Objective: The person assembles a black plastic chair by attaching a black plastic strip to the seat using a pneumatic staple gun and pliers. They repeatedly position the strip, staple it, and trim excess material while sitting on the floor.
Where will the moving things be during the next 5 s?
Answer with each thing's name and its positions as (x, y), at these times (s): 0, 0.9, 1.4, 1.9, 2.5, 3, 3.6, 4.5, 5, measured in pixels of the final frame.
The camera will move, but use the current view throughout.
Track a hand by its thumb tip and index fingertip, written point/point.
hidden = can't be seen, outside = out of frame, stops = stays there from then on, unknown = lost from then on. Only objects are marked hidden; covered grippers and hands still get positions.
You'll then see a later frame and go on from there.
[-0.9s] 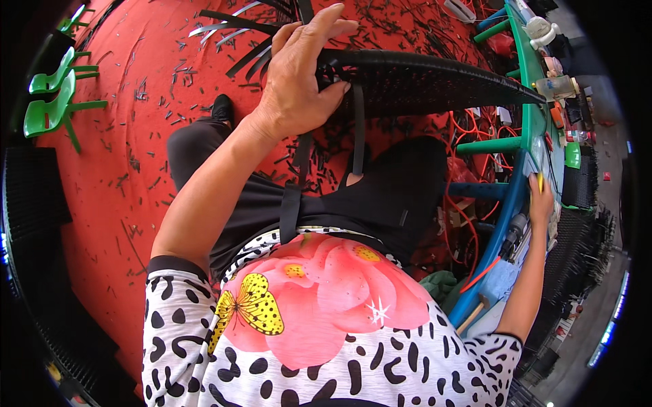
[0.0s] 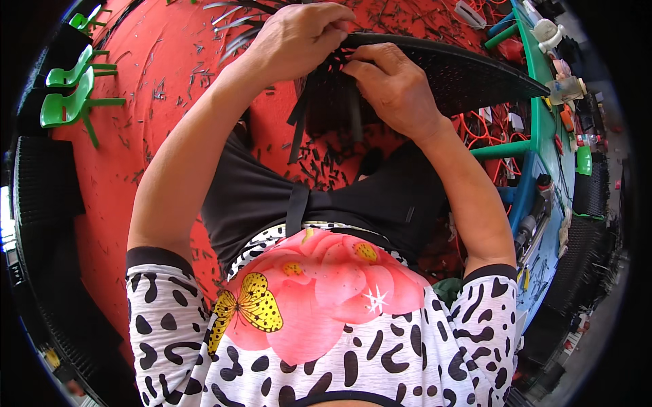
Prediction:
black woven plastic chair: (423, 81) (415, 95) (434, 98) (417, 81) (430, 85) (418, 82) (343, 57) (343, 48) (337, 50)
left hand: (334, 39)/(345, 21) (337, 59)/(362, 23) (350, 73)/(356, 54) (343, 50)/(347, 30) (420, 42)/(395, 36) (381, 15)/(359, 11) outside outside outside
right hand: (356, 81)/(350, 65) (373, 69)/(382, 27) (363, 81)/(381, 57) (488, 55)/(495, 54) (483, 43)/(481, 52) (477, 57)/(483, 46) (438, 8)/outside outside outside

